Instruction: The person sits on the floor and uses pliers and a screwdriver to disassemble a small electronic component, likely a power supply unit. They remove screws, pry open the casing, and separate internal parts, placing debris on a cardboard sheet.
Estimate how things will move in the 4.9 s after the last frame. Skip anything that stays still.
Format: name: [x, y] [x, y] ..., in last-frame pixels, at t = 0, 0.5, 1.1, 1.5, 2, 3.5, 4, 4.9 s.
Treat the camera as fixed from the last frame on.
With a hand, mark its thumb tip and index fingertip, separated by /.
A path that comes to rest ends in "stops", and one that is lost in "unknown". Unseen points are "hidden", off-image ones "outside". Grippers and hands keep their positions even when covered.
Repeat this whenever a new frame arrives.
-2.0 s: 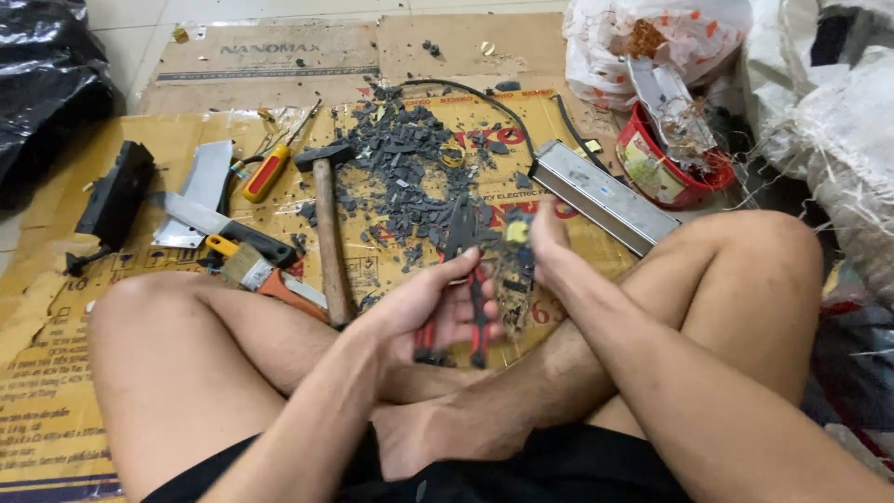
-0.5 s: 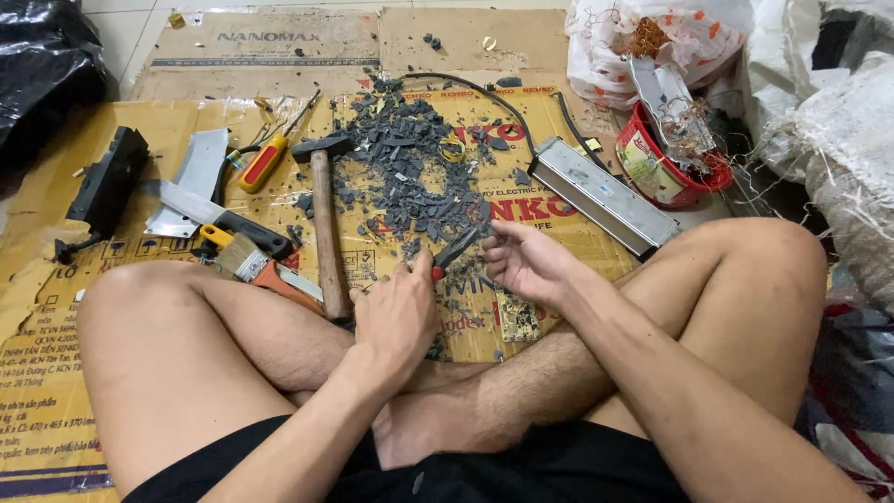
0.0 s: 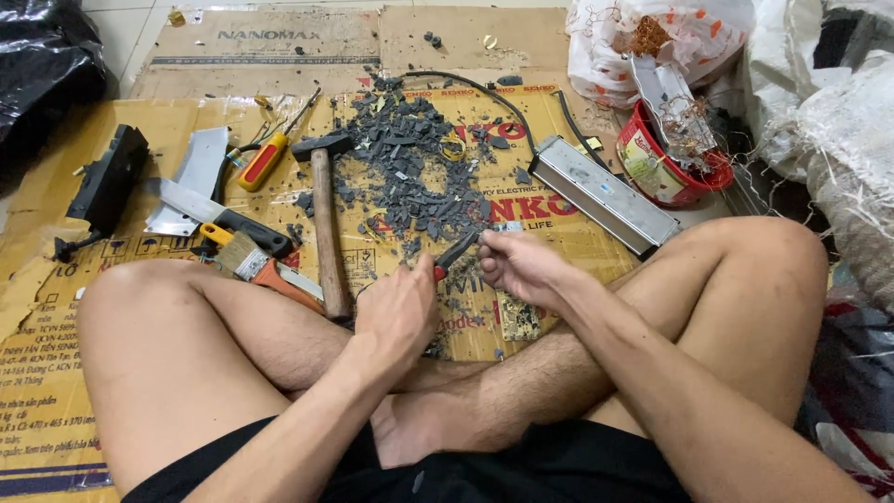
red and black pliers: [441, 264] [434, 266] [417, 256] [359, 273] [331, 226] [372, 237] stops
circuit board with yellow transformer: [517, 307] [517, 307] [517, 307] [517, 307] [510, 285] [514, 274] [497, 284] [518, 284]
left hand: [414, 294]/[423, 272] [413, 279]/[418, 265] [431, 280]/[420, 284] [392, 272]/[387, 284] [350, 248]/[320, 214] [460, 272]/[449, 281] [462, 304]/[458, 304] [455, 292]/[467, 259]
right hand: [487, 232]/[486, 242] [484, 236]/[483, 249] [509, 211]/[508, 225] [709, 111]/[685, 128] [484, 259]/[515, 231] [478, 299]/[488, 265] [482, 323]/[490, 273] [466, 288]/[481, 264]

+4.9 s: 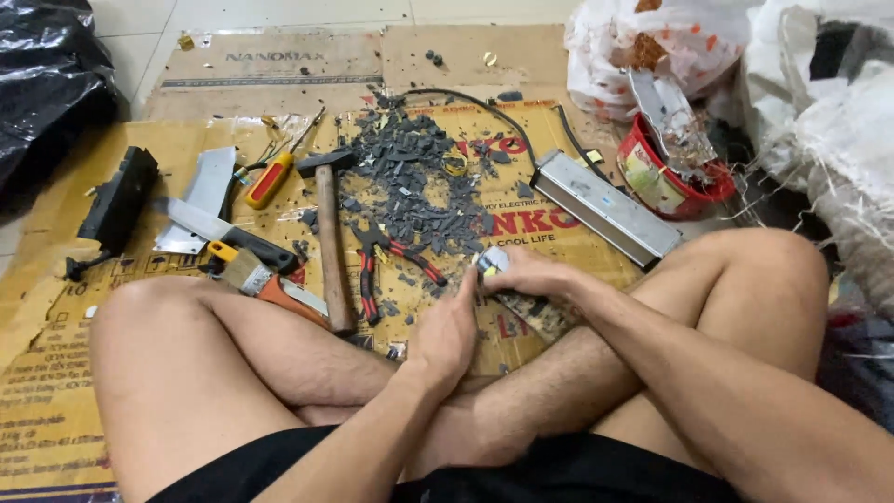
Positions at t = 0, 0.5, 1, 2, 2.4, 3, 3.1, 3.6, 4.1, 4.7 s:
red and black pliers: [377, 253] [377, 253] [377, 253] [396, 243] [396, 244] [396, 245] [396, 242] [431, 248] [441, 254] [459, 240]
circuit board with yellow transformer: [522, 298] [509, 274] [522, 285] [536, 281] [534, 280] [540, 283] [536, 283] [522, 284] [522, 278] [527, 271]
left hand: [460, 304]/[471, 271] [465, 240]/[443, 255] [479, 241]/[469, 245] [415, 256]/[371, 250] [388, 246]/[370, 237] [397, 271]/[384, 280] [401, 275]/[395, 270] [421, 278]/[424, 269] [434, 277]/[422, 272] [421, 269]/[434, 239]
right hand: [471, 299]/[485, 275] [481, 263]/[506, 231] [466, 263]/[492, 239] [483, 234]/[524, 223] [487, 246]/[517, 222] [486, 225]/[523, 218] [486, 220]/[519, 217] [509, 207]/[508, 225] [510, 203]/[509, 223] [514, 202]/[513, 215]

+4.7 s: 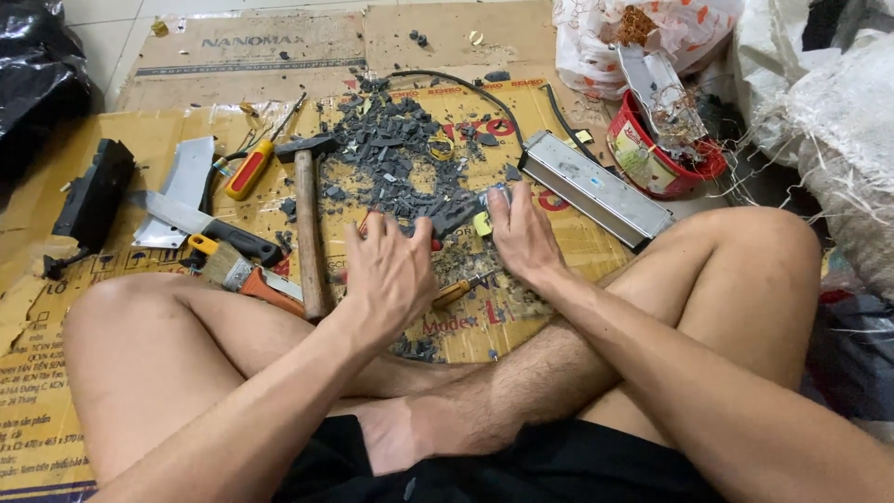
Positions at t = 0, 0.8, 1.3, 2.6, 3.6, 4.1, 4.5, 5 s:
red and black pliers: [436, 231] [453, 231] [426, 258] [317, 275] stops
circuit board with yellow transformer: [508, 260] [515, 248] [530, 271] stops
small gray potted component: [475, 204] [468, 181] [462, 235] [418, 291] [425, 293] [427, 292] [435, 283] [432, 286]
left hand: [401, 261]/[415, 230] [457, 257]/[462, 241] [417, 288]/[429, 268] [388, 316]/[388, 318] [412, 326]/[417, 322] [413, 317]/[420, 320] [429, 325]/[429, 318] [418, 315]/[426, 320]
right hand: [497, 189]/[497, 202] [515, 171]/[514, 201] [457, 251]/[444, 228] [427, 302]/[426, 273] [427, 305]/[431, 294] [431, 306]/[436, 295] [434, 302]/[438, 291] [437, 300]/[443, 294]

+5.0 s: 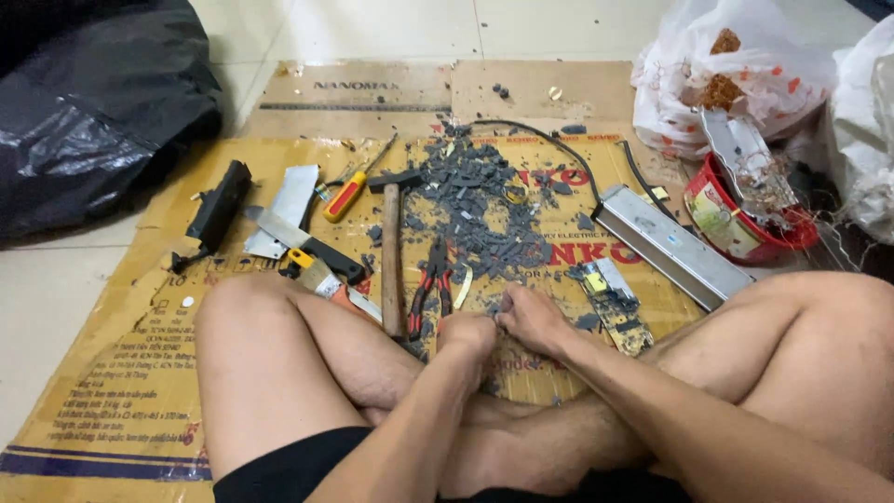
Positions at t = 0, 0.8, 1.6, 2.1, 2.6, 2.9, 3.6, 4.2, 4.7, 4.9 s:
small amber-handled screwdriver: hidden hidden hidden [489, 304] [481, 297] [481, 303] [460, 290] hidden hidden hidden
small gray potted component: [496, 307] [500, 308] [499, 299] [499, 297] [496, 297] [493, 299] [495, 286] [504, 313] [511, 314] [512, 312]
left hand: [484, 332]/[489, 338] [505, 320]/[483, 331] [496, 315]/[494, 336] [477, 309]/[486, 310] [476, 291]/[483, 292] [482, 311]/[488, 307] [457, 302]/[458, 303] [478, 326]/[482, 324] [485, 328]/[491, 338] [514, 314]/[496, 319]
right hand: [500, 322]/[505, 317] [499, 321]/[507, 320] [493, 311]/[503, 311] [494, 304]/[502, 302] [495, 297]/[497, 269] [495, 287]/[492, 284] [486, 298]/[486, 295] [505, 314]/[510, 305] [508, 324]/[506, 314] [511, 326]/[508, 323]

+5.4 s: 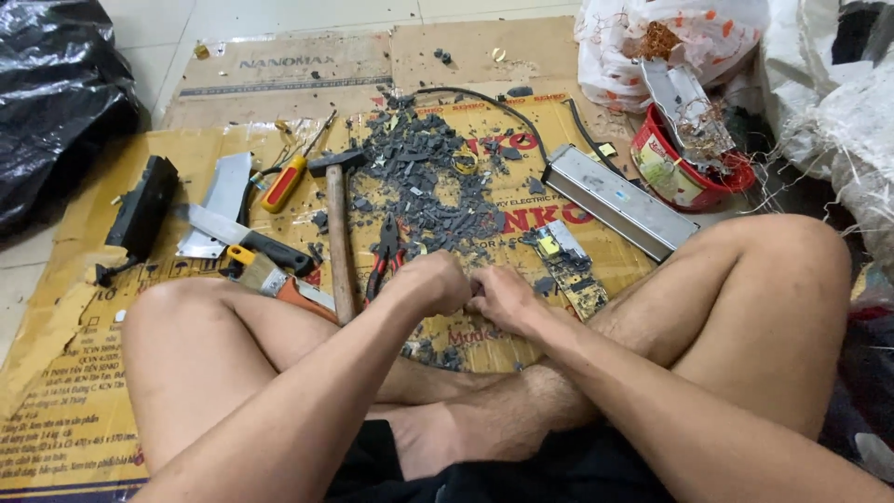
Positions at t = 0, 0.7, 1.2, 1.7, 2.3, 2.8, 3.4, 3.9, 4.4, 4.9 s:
small gray potted component: [475, 286] [467, 295] [469, 291] [474, 289] [473, 289] [469, 304] [471, 304] [472, 304] [478, 292] [480, 286]
left hand: [461, 297]/[446, 298] [451, 337]/[460, 334] [450, 334]/[456, 333] [445, 331]/[454, 333] [439, 314]/[448, 313] [446, 325]/[459, 324] [472, 299]/[453, 307] [445, 327]/[451, 332] [461, 329]/[470, 326] [453, 321]/[459, 317]
right hand: [471, 311]/[471, 305] [472, 313]/[469, 307] [469, 313]/[468, 303] [469, 312]/[470, 302] [470, 308]/[469, 300] [479, 322]/[472, 305] [479, 311]/[477, 314] [475, 322]/[473, 316] [472, 305]/[485, 313] [460, 297]/[480, 313]

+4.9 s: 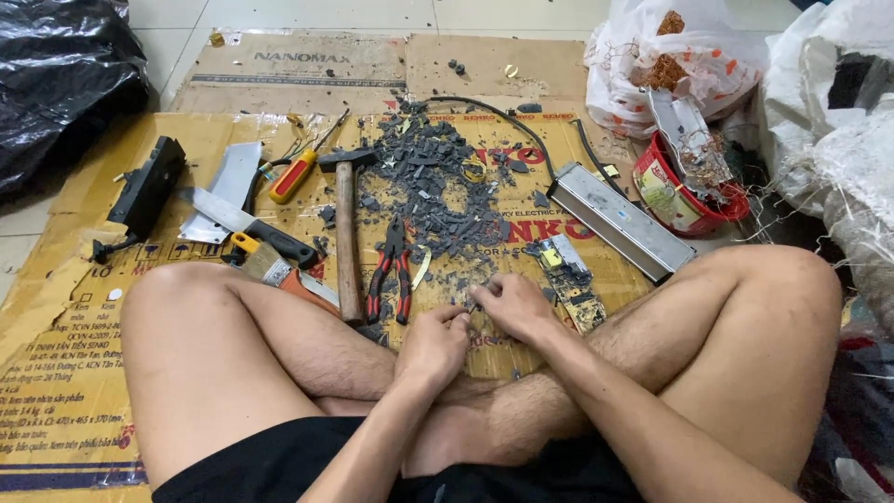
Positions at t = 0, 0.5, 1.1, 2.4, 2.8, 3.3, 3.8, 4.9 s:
small gray potted component: [489, 289] [485, 281] [480, 297] hidden [466, 301] [470, 300] stops
left hand: [464, 320]/[468, 316] [461, 311]/[458, 308] [449, 314]/[453, 312] [472, 306]/[467, 308] [436, 318]/[445, 325] [448, 320]/[456, 328] [477, 315]/[467, 321] [454, 319]/[458, 315]
right hand: [469, 297]/[486, 315] [475, 286]/[480, 311] [472, 319]/[480, 310] [475, 289]/[470, 302] [469, 316]/[477, 306] [466, 320]/[479, 307] [474, 316]/[483, 304] [476, 322]/[477, 300]

